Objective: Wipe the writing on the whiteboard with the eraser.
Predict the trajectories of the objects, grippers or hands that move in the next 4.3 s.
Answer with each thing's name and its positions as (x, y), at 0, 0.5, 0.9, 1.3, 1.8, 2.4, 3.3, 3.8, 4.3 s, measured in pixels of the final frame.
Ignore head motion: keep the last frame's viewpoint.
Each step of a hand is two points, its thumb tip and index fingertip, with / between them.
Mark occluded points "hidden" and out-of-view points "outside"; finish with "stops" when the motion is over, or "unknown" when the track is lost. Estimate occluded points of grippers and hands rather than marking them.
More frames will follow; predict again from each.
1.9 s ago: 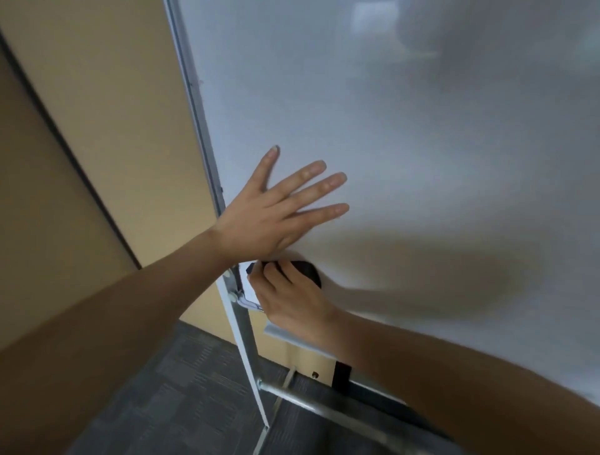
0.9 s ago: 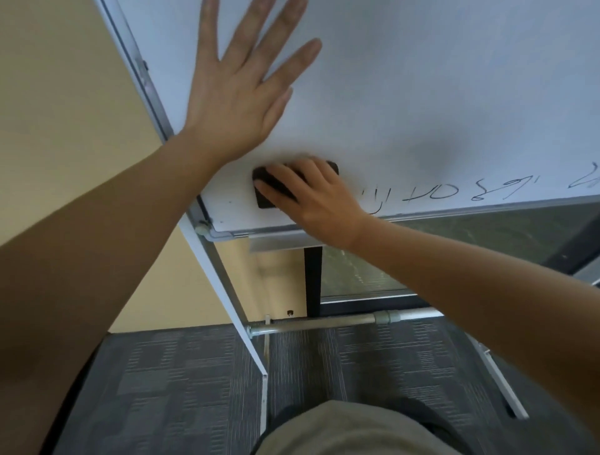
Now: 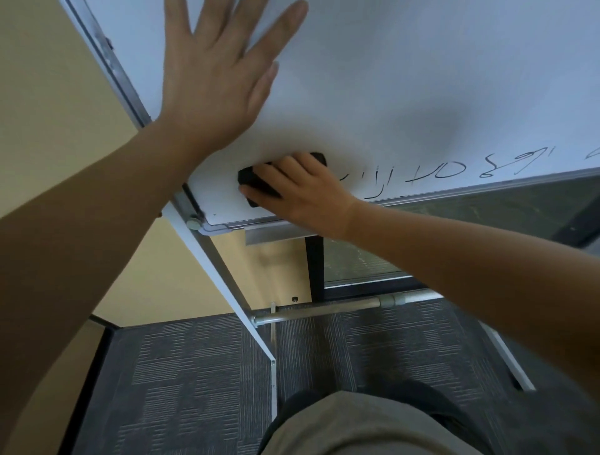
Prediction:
black whiteboard eraser: (281, 178) (316, 173) (331, 189) (345, 184) (376, 185) (401, 186) (392, 179) (469, 168) (505, 158)
left hand: (265, 45)/outside (269, 52)/outside (285, 113)/(296, 54) (286, 130)/(295, 81) (286, 129)/(295, 77) (386, 105)/(426, 54) (424, 89)/(474, 59) (418, 88)/(461, 57) (435, 107)/(471, 61)
right hand: (268, 177)/(248, 178) (307, 171)/(281, 164) (322, 194)/(298, 191) (336, 190)/(312, 186) (369, 188)/(343, 185) (394, 186)/(371, 181) (372, 197)/(356, 191) (462, 174)/(434, 176) (498, 166)/(468, 170)

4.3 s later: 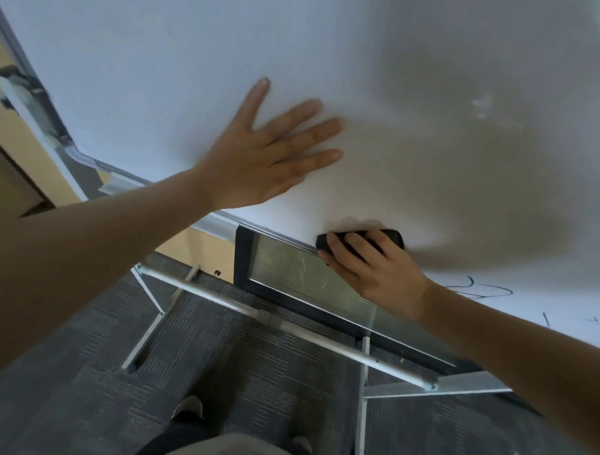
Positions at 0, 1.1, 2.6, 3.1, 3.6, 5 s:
black whiteboard eraser: (360, 244) (383, 239) (541, 319) (430, 256) (476, 284) (487, 282)
left hand: (302, 158)/(336, 132) (358, 177)/(399, 150) (429, 198)/(487, 181) (426, 199)/(479, 185) (424, 193)/(478, 181) (421, 173)/(481, 173)
right hand: (349, 248)/(327, 236) (373, 254)/(352, 236) (514, 305)/outside (409, 247)/(469, 251) (452, 273)/(514, 286) (458, 267)/(519, 285)

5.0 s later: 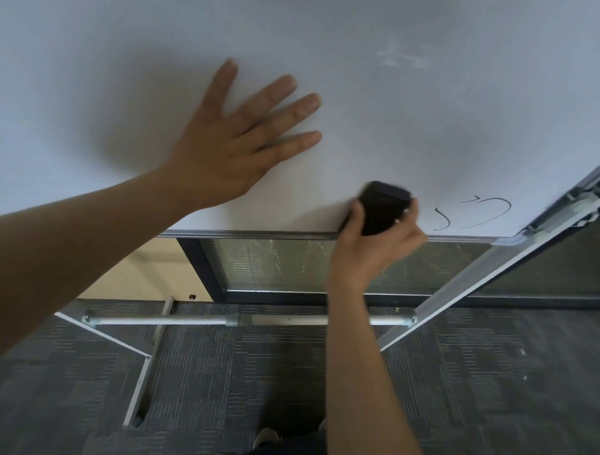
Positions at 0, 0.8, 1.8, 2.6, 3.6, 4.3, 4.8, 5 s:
black whiteboard eraser: (380, 208) (379, 203) (491, 195) (464, 202) (507, 201) (513, 196) (451, 249) (486, 227)
left hand: (266, 126)/(307, 105) (261, 122)/(298, 98) (346, 105)/(391, 56) (347, 121)/(385, 68) (339, 115)/(382, 65) (336, 113)/(377, 64) (329, 112)/(373, 66) (335, 112)/(379, 67)
right hand: (351, 205)/(408, 200) (358, 199)/(414, 188) (476, 186)/(541, 184) (440, 204)/(475, 179) (485, 197)/(525, 178) (491, 195)/(530, 175) (470, 237)/(490, 234) (505, 211)/(531, 214)

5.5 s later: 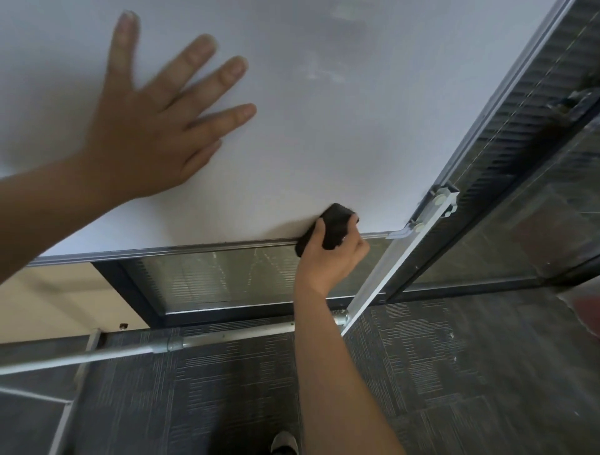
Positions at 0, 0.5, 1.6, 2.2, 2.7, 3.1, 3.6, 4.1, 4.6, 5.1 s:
black whiteboard eraser: (326, 230) (316, 226) (315, 227) outside outside outside outside (221, 149) outside hidden
left hand: (214, 125)/(242, 83) (197, 109)/(228, 80) (89, 129)/(134, 100) (99, 147)/(133, 131) (3, 108)/(46, 69) outside outside outside outside unknown
right hand: (319, 222)/(351, 215) (307, 217)/(341, 208) (317, 230)/(284, 228) outside outside unknown

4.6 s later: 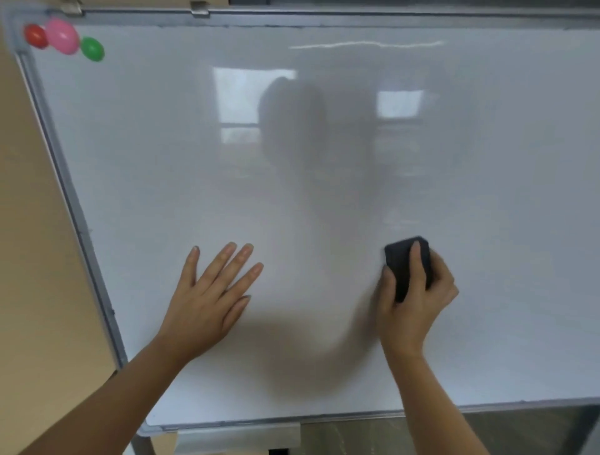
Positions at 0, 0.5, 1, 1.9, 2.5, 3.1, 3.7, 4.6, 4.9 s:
black whiteboard eraser: (409, 268) (412, 157) (249, 247) (224, 317) (225, 286) (152, 144) (214, 321) (240, 418) (236, 415)
left hand: (248, 288)/(257, 255) (218, 259)/(221, 223) (208, 247)/(205, 206) (207, 261)/(202, 223) (192, 289)/(197, 254) (152, 245)/(159, 208) (195, 260)/(200, 225) (255, 296)/(271, 265) (274, 300)/(290, 266)
right hand: (392, 264)/(420, 240) (405, 161)/(440, 130) (260, 254)/(237, 236) (229, 318)/(205, 306) (238, 289)/(219, 278) (187, 174)/(153, 140) (214, 324)/(196, 315) (226, 433)/(220, 433) (144, 400)/(143, 396)

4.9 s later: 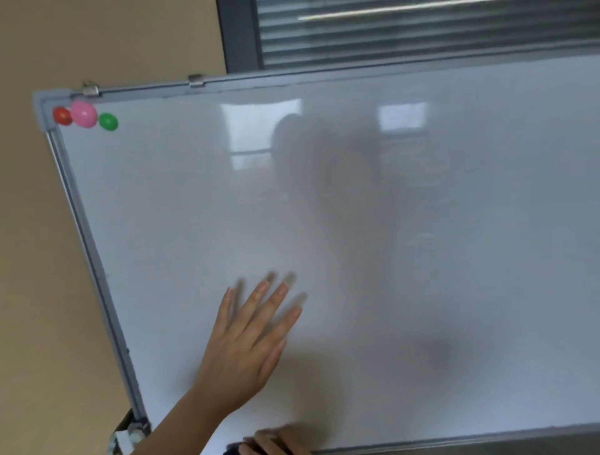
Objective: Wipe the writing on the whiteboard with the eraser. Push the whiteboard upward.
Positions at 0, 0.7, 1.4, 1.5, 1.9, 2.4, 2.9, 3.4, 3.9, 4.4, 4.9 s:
black whiteboard eraser: (253, 448) outside (266, 393) (262, 390) (249, 411) (256, 447) outside (266, 454) stops
left hand: (280, 328)/(294, 294) (256, 422)/(264, 375) (262, 416)/(267, 372) (260, 407)/(259, 363) (247, 422)/(247, 379) outside/(250, 424) (257, 446)/(253, 407) (318, 338)/(320, 296) (423, 249)/(417, 205) (522, 142)/(480, 98) (523, 12)/outside
right hand: (163, 435)/(161, 431) outside (294, 397)/(285, 376) (296, 398)/(283, 374) (269, 412)/(260, 388) (275, 448)/(259, 436) (279, 451)/(271, 421) (359, 339)/(347, 299) (481, 229)/(471, 183) outside outside

